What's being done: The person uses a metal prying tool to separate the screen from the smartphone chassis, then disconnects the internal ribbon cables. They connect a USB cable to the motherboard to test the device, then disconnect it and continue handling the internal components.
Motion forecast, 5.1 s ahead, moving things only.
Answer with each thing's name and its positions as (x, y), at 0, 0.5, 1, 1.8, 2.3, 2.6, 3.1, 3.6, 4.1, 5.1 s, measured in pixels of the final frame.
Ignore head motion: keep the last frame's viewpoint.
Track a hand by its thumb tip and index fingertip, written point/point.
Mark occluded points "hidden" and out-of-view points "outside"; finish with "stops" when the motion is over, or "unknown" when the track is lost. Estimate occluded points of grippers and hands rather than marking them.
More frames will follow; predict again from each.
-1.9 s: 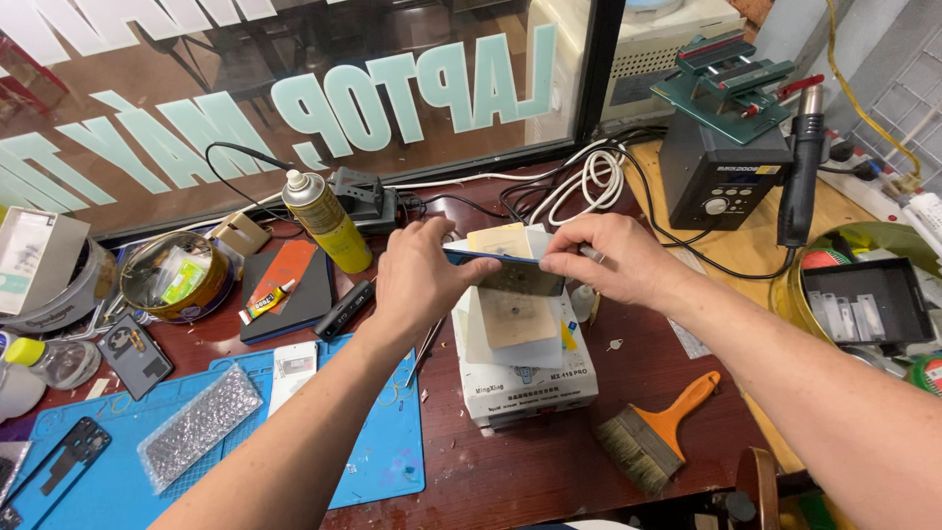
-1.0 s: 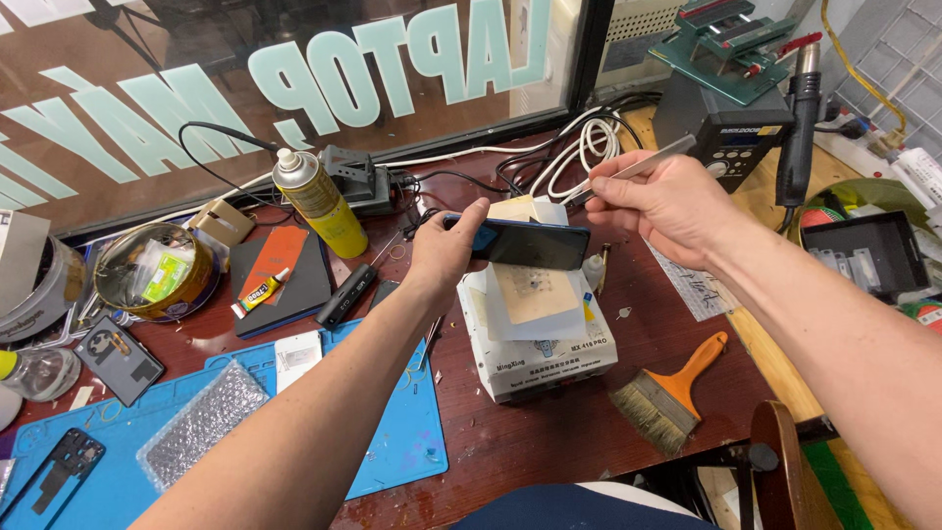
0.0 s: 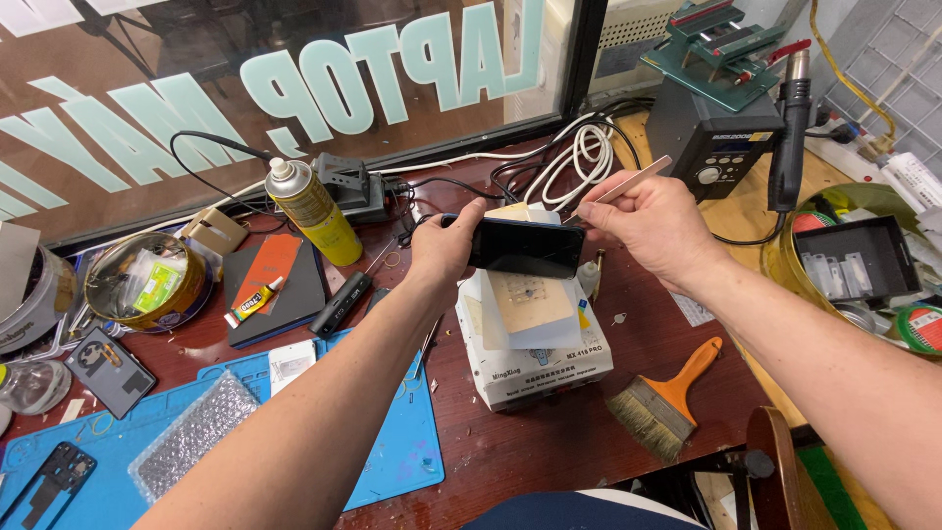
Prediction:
flat metal prying tool: (623, 187) (623, 195) (615, 195) (626, 195) (625, 195) (622, 195) (622, 198) (612, 216) (598, 232) (624, 193)
right hand: (588, 209)/(586, 207) (589, 214)/(591, 213) (576, 215)/(576, 215) (592, 211)/(589, 210) (590, 209)/(590, 208) (588, 211)/(587, 210) (585, 214)/(585, 215) (577, 224)/(580, 224) (563, 229)/(569, 227) (597, 205)/(587, 205)

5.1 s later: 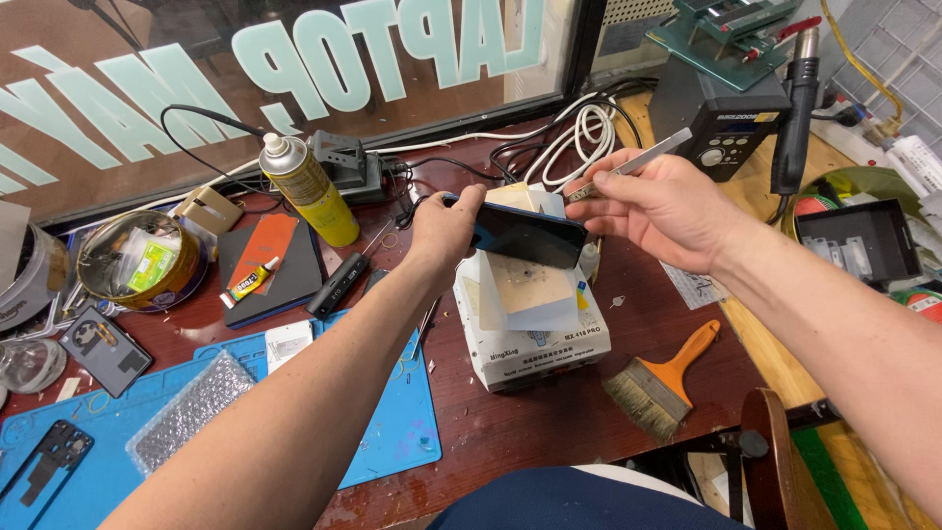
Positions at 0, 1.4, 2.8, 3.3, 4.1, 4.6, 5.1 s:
flat metal prying tool: (630, 163) (627, 187) (588, 232) (568, 179) (542, 208) (620, 118) (575, 175)
left hand: (481, 189)/(479, 209) (483, 189)/(479, 210) (478, 186)/(476, 208) (472, 189)/(469, 207) (469, 188)/(464, 211) (466, 194)/(458, 219) (465, 210)/(458, 231)
right hand: (602, 176)/(592, 176) (585, 204)/(592, 200) (564, 217)/(571, 212) (541, 198)/(553, 198) (522, 213)/(530, 209) (582, 134)/(592, 135) (547, 191)/(548, 192)

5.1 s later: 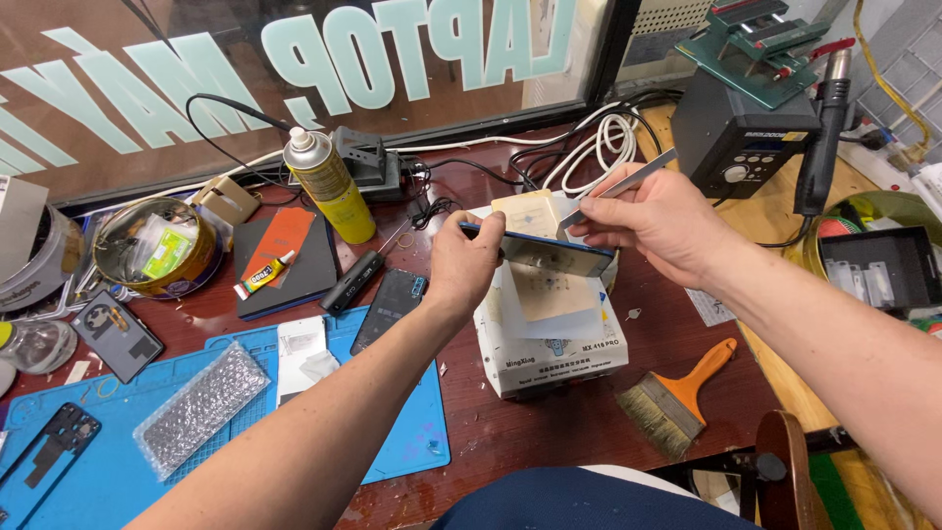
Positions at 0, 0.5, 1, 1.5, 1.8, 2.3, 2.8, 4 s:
black-screen smartphone: (542, 253) (544, 246) (534, 235) (524, 238) (528, 235) (527, 240) (518, 243) (515, 244)
flat metal prying tool: (621, 185) (610, 191) (592, 231) (553, 222) (546, 168) (538, 168) (533, 202) (505, 165)
left hand: (501, 214)/(490, 235) (501, 202)/(486, 220) (503, 194)/(500, 210) (502, 190)/(499, 212) (493, 188)/(497, 210) (507, 218)/(497, 219) (508, 221)/(496, 219) (509, 226)/(499, 224)
right hand: (590, 200)/(590, 202) (573, 209)/(580, 212) (556, 223)/(567, 222) (529, 214)/(543, 210) (524, 194)/(532, 197) (507, 188)/(517, 192) (506, 209)/(510, 209) (473, 192)/(484, 195)

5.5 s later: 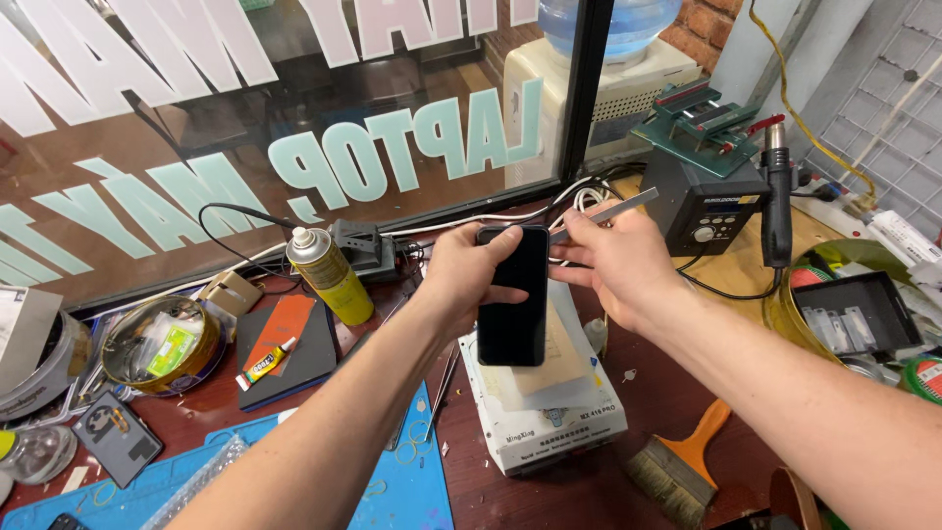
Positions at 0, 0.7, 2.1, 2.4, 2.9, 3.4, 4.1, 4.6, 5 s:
black-screen smartphone: (512, 296) (541, 289) (502, 304) (497, 312) (499, 320) (502, 326) (490, 322) (488, 312) (491, 309)
flat metal prying tool: (606, 212) (639, 232) (606, 235) (599, 243) (601, 256) (590, 249) (567, 265) (565, 256) (554, 270)
left hand: (518, 228)/(521, 232) (570, 226)/(543, 225) (518, 250)/(516, 265) (509, 258)/(505, 275) (511, 267)/(506, 276) (498, 260)/(505, 273) (515, 270)/(496, 277) (519, 266)/(488, 272) (527, 269)/(494, 271)
right hand: (570, 215)/(569, 222) (618, 224)/(609, 237) (576, 239)/(576, 237) (567, 247)/(568, 247) (562, 259)/(568, 265) (560, 244)/(563, 246) (533, 262)/(541, 267) stops

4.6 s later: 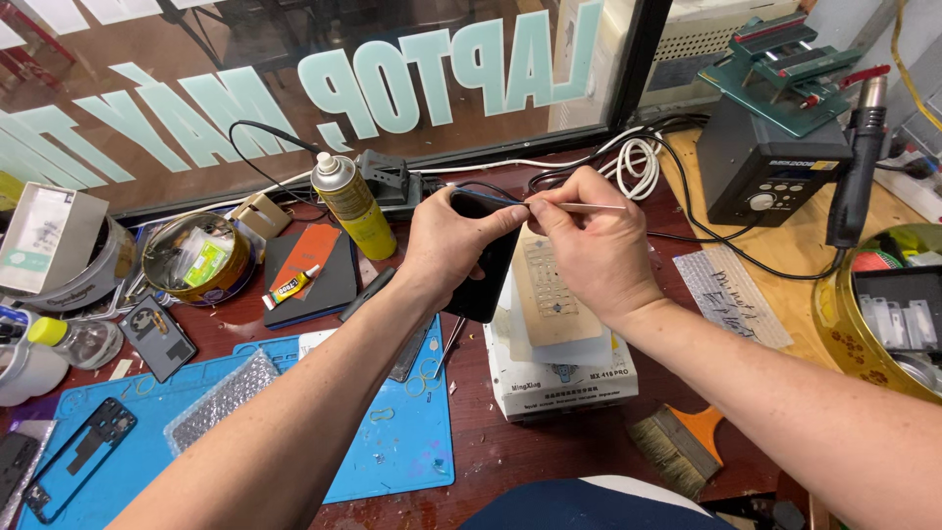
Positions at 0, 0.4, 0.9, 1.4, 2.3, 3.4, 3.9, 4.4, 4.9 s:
black-screen smartphone: (487, 261) (491, 258) (536, 223) (602, 267) (591, 263) (582, 268) (549, 264) (549, 257) (537, 257)
flat metal prying tool: (575, 208) (561, 222) (616, 173) (694, 230) (703, 229) (625, 224) (578, 239) (592, 209) (547, 191)
left hand: (525, 214)/(494, 218) (534, 218)/(500, 218) (542, 237)/(525, 209) (584, 269)/(602, 258) (579, 269)/(568, 245) (569, 273)/(566, 243) (535, 258)/(525, 238) (519, 239)/(510, 230) (511, 245)/(501, 239)
right hand: (534, 205)/(543, 213) (536, 211)/(543, 213) (571, 181)/(577, 186) (657, 234)/(659, 237) (665, 231)/(667, 236) (598, 241)/(602, 239) (554, 242)/(563, 237) (559, 225)/(567, 231) (515, 211)/(523, 216)

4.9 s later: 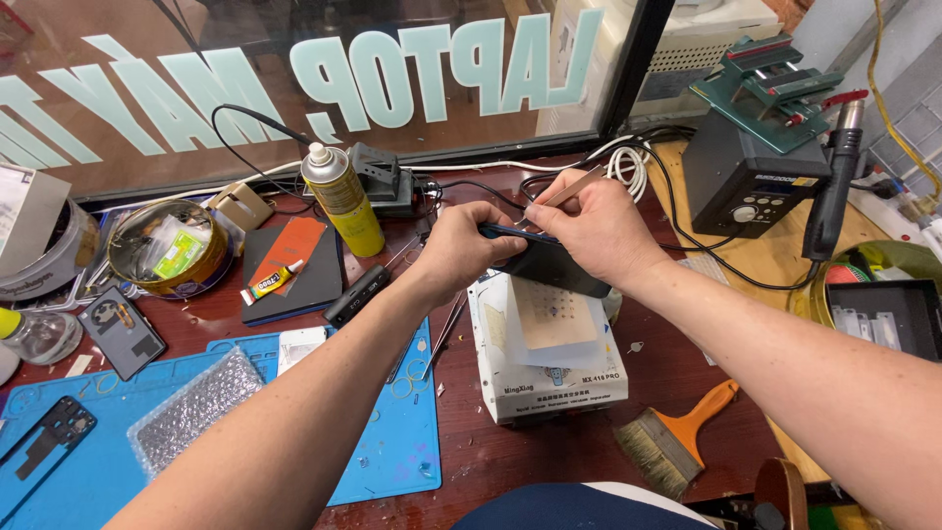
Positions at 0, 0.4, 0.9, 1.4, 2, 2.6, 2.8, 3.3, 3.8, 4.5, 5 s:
black-screen smartphone: (546, 259) (540, 261) (529, 266) (538, 261) (529, 258) (498, 258) (497, 261) (515, 263) (535, 249) (545, 262) (505, 262)
flat metal prying tool: (564, 193) (550, 216) (537, 223) (560, 205) (531, 188) (503, 249) (494, 228) (501, 188) (554, 234) (556, 164) (599, 161)
blue phone chassis frame: hidden hidden hidden hidden hidden hidden hidden hidden (526, 239) (557, 246) (571, 229)
left hand: (521, 246)/(509, 239) (520, 244)/(507, 237) (517, 251)/(503, 241) (515, 237)/(502, 236) (507, 240)/(492, 240) (503, 242)/(488, 240) (499, 243)/(490, 241) (503, 250)/(491, 246) (520, 249)/(509, 232) (514, 194)/(530, 199) (475, 204)/(535, 217)
right hand: (530, 212)/(537, 217) (525, 221)/(531, 222) (510, 229)/(514, 227) (525, 216)/(531, 219) (503, 206)/(505, 211) (485, 243)/(487, 238) (475, 230)/(486, 228) (482, 212)/(489, 211) (546, 259)/(549, 249) (529, 203)/(525, 215) (573, 193)/(575, 208)

